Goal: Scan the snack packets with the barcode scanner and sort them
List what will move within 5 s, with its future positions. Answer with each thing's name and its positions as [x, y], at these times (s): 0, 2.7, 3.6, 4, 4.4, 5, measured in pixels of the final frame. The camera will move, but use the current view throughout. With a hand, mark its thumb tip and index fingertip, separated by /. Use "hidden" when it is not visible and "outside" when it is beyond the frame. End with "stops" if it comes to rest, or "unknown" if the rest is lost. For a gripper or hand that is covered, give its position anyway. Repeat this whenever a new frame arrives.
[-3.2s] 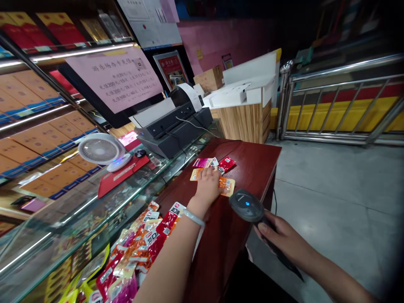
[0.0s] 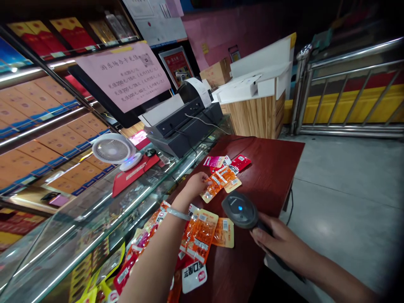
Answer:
gray barcode scanner: hidden hidden hidden [226, 201] [234, 185] [231, 205]
red snack packet: [241, 163] [243, 167] [222, 196] [213, 204] stops
pink snack packet: [215, 161] [215, 161] [215, 161] [215, 161] [214, 164] [200, 195]
orange snack packet: [211, 189] hidden [191, 238] stops
left hand: [213, 184]/[208, 181] [240, 168]/[235, 161] [219, 205]/[214, 193] [207, 171]/[209, 167] [214, 170]/[208, 162] [206, 202]/[198, 192]

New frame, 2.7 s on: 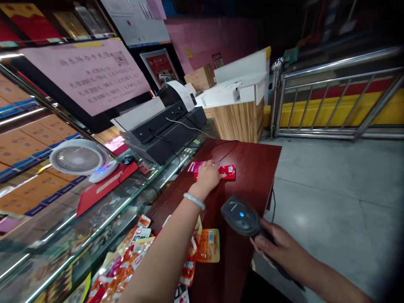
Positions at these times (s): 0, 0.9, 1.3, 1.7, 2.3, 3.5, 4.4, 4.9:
gray barcode scanner: hidden hidden [209, 213] [218, 194] [214, 217] [236, 211] [224, 252] [238, 232]
red snack packet: [227, 173] [204, 208] [195, 218] stops
pink snack packet: [195, 167] [195, 167] [195, 167] [198, 170] [182, 207] [183, 234] stops
red snack packet: hidden [198, 173] [198, 173] [198, 173] [198, 173] hidden [161, 248] [193, 192]
left hand: [224, 174]/[219, 166] [203, 216]/[198, 203] [191, 179]/[193, 174] [199, 177]/[193, 169] [189, 214]/[181, 203] unknown

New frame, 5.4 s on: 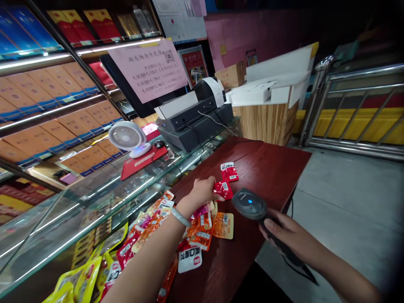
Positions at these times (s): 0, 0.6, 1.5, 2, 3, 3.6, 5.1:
gray barcode scanner: [258, 212] [255, 202] [250, 221] [250, 216] [255, 209] [242, 230] [244, 246]
red snack packet: [222, 190] [223, 180] [238, 179] stops
pink snack packet: [203, 210] [203, 210] [203, 210] [203, 210] [203, 210] [202, 200] [227, 172]
orange snack packet: [203, 222] [203, 222] [203, 222] [203, 222] [203, 222] [203, 222] [198, 204]
orange snack packet: hidden hidden [207, 196] [211, 191] [231, 181] stops
left hand: [223, 200]/[216, 187] [226, 190]/[219, 177] [197, 217]/[192, 201] [209, 199]/[199, 190] [201, 208]/[205, 193] [201, 207]/[193, 197] [198, 207]/[193, 207]
right hand: [262, 218]/[254, 217] [258, 208]/[255, 216] [253, 229]/[247, 227] [254, 224]/[248, 224] [256, 213]/[256, 219] [244, 240]/[239, 234] [244, 260]/[244, 257]

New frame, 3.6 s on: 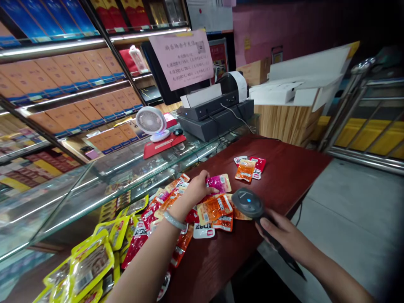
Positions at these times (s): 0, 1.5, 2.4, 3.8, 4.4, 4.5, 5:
gray barcode scanner: [256, 211] [258, 223] [257, 225] [265, 216] [278, 221] stops
orange snack packet: [241, 214] [241, 214] [241, 214] [241, 214] [254, 214] [244, 205] [234, 194]
pink snack packet: [218, 183] [247, 160] stops
orange snack packet: [208, 211] hidden hidden [250, 176] [281, 168] stops
orange snack packet: [220, 205] [214, 187] [237, 166] stops
left hand: [216, 189]/[209, 180] [215, 187]/[209, 188] [221, 187]/[218, 174] [229, 192]/[217, 173] [247, 219]/[245, 197] [240, 212]/[237, 198] [231, 199]/[227, 190]
right hand: [258, 217]/[251, 215] [258, 231]/[256, 233] [258, 233]/[259, 245] [269, 222]/[263, 228] [282, 228]/[280, 238] [282, 230]/[280, 241] [279, 228]/[276, 238]

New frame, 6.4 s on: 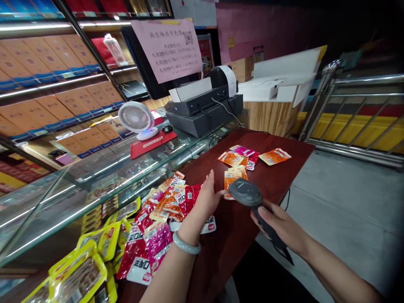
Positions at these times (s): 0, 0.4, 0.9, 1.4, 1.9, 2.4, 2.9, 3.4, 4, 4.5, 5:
gray barcode scanner: [253, 202] [239, 201] [228, 207] [226, 205] [233, 206] [230, 209] [236, 207] [252, 228] [262, 209] [257, 186] [246, 191]
red snack packet: [193, 194] [204, 192] [197, 175] [207, 174] [218, 177] [218, 177] [218, 177] [218, 177] [218, 177] hidden hidden
red snack packet: [208, 224] [208, 224] [208, 224] [208, 224] [204, 215] [212, 182] [226, 173] [226, 173] [226, 173] hidden hidden
red snack packet: hidden hidden [210, 282] [210, 282] [210, 282] [210, 282] [210, 282] [210, 282] [212, 192] [221, 170] [221, 174]
left hand: [225, 192]/[216, 171] [203, 201]/[195, 189] [191, 176]/[193, 177] [203, 178]/[205, 172] [207, 201]/[202, 197] [203, 176]/[203, 184] [215, 188]/[212, 177] [220, 262]/[217, 233] [207, 194]/[199, 196] [220, 171]/[216, 170] [188, 186]/[181, 179]
right hand: [256, 207]/[253, 214] [242, 204]/[239, 211] [230, 213]/[230, 220] [227, 210]/[229, 218] [236, 211]/[235, 218] [233, 216]/[232, 223] [239, 214]/[237, 220] [257, 237]/[251, 239] [268, 218]/[260, 223] [262, 188]/[256, 196] [250, 194]/[246, 200]

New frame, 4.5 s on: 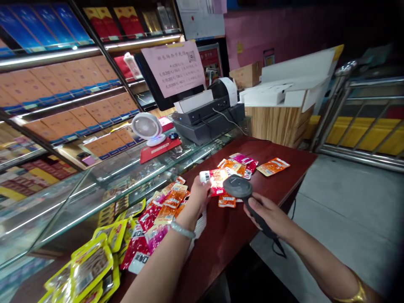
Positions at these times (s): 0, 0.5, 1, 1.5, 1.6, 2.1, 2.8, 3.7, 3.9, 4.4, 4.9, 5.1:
gray barcode scanner: [246, 195] [236, 200] [230, 206] [227, 193] [229, 192] [225, 202] [229, 205] [240, 201] [236, 203] [231, 207] [224, 214] [229, 210]
orange snack packet: hidden [182, 190] [176, 189] [200, 185] [202, 183] [192, 181] [192, 181] [192, 181] [192, 181] [192, 181] [192, 181] hidden
orange snack packet: hidden [185, 212] [185, 212] [185, 212] [185, 212] [185, 212] [198, 198] [205, 190] [205, 190] [205, 190] [205, 190] hidden
orange snack packet: hidden hidden hidden hidden hidden hidden hidden hidden [180, 211] [187, 201] [198, 190] [203, 185]
left hand: [216, 178]/[213, 177] [186, 191]/[182, 184] [180, 194]/[171, 190] [206, 190]/[198, 184] [208, 186]/[202, 179] [186, 217]/[181, 206] [197, 196]/[196, 188] [198, 171]/[194, 166] [185, 196]/[172, 196] [184, 198]/[181, 197] [190, 189]/[191, 190] [197, 182]/[199, 183]
right hand: [248, 198]/[246, 205] [238, 203]/[237, 207] [231, 210]/[231, 213] [227, 194]/[230, 203] [230, 194]/[232, 202] [225, 206]/[227, 213] [230, 209]/[230, 215] [241, 207]/[239, 207] [238, 209]/[237, 213] [232, 213]/[232, 215] [226, 221]/[227, 226] [231, 215]/[230, 219]

